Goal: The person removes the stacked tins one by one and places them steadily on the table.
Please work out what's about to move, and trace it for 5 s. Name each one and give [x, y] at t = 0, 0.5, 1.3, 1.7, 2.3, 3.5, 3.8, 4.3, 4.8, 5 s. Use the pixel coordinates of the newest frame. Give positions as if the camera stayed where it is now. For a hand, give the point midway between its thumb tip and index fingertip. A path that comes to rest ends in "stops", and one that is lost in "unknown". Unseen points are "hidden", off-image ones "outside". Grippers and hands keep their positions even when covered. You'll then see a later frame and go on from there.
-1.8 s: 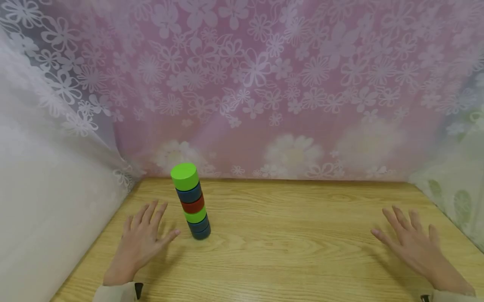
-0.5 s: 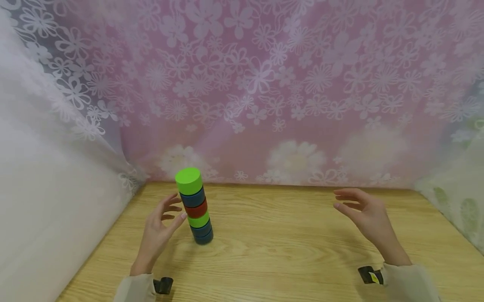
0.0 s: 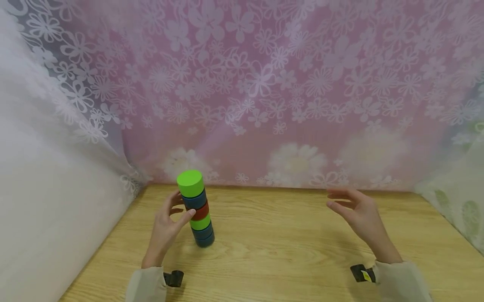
right hand: [331, 196] [311, 191] [279, 187] [263, 186] [246, 182] [212, 182] [207, 181] [199, 178] [194, 186] [195, 187]

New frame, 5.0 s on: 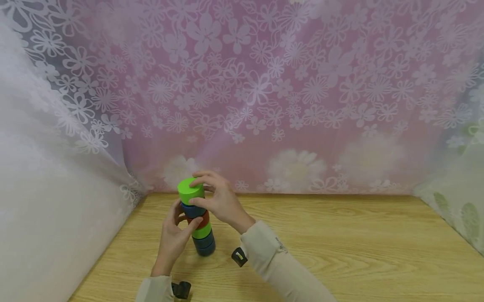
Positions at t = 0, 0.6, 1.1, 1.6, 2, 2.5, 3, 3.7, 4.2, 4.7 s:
green round tin: [191, 190] [206, 187] [219, 190] [230, 193] [238, 195] [246, 201] [252, 205] [261, 209] [264, 215] [266, 220]
right hand: [194, 194] [209, 190] [223, 193] [233, 197] [242, 199] [249, 205] [255, 210] [264, 214] [269, 221] [270, 226]

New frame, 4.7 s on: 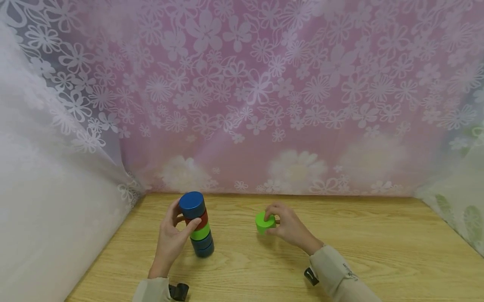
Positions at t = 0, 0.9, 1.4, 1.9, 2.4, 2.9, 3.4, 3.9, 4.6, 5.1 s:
green round tin: [265, 222] [267, 233] stops
left hand: [199, 207] [199, 207] [199, 207] [201, 210] [204, 216] stops
right hand: [270, 228] [271, 235] [271, 235] [263, 217] [251, 206] [239, 203] [224, 203] [214, 201] [202, 199] [196, 201]

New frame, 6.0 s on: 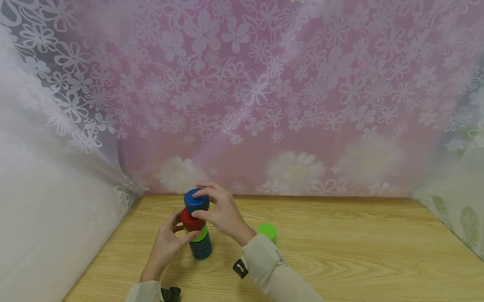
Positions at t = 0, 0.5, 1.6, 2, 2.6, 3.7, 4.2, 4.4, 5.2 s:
blue round tin: [197, 201] [205, 204] [228, 205] [236, 209] [248, 211] [261, 215] [268, 215] [273, 216] [283, 220]
right hand: [198, 204] [206, 207] [228, 209] [236, 213] [248, 215] [265, 221] [271, 221] [276, 221] [288, 225]

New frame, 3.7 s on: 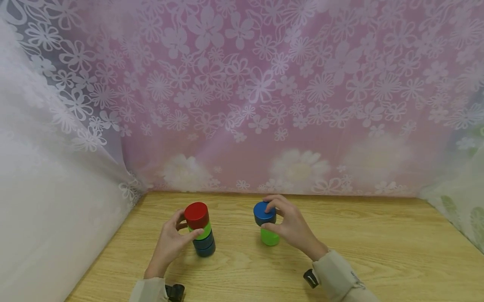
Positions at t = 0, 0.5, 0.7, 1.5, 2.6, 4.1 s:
blue round tin: [265, 214] [272, 213] [277, 215] [287, 219] [291, 229] [290, 235]
right hand: [269, 220] [275, 220] [280, 220] [292, 224] [297, 234] [286, 217]

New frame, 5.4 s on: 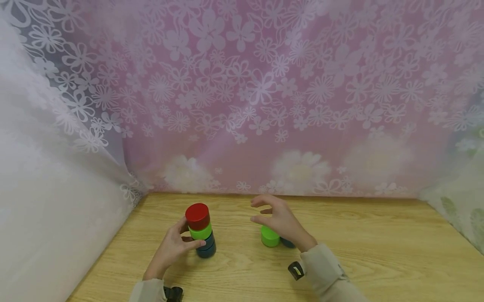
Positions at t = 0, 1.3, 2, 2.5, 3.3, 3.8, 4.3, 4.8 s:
red round tin: [197, 216] [197, 216] [197, 216] [197, 216] [197, 217] [197, 216] [203, 214] [210, 212]
right hand: [255, 211] [229, 211] [217, 212] [211, 212] [202, 218] [198, 219] [203, 217] [210, 216]

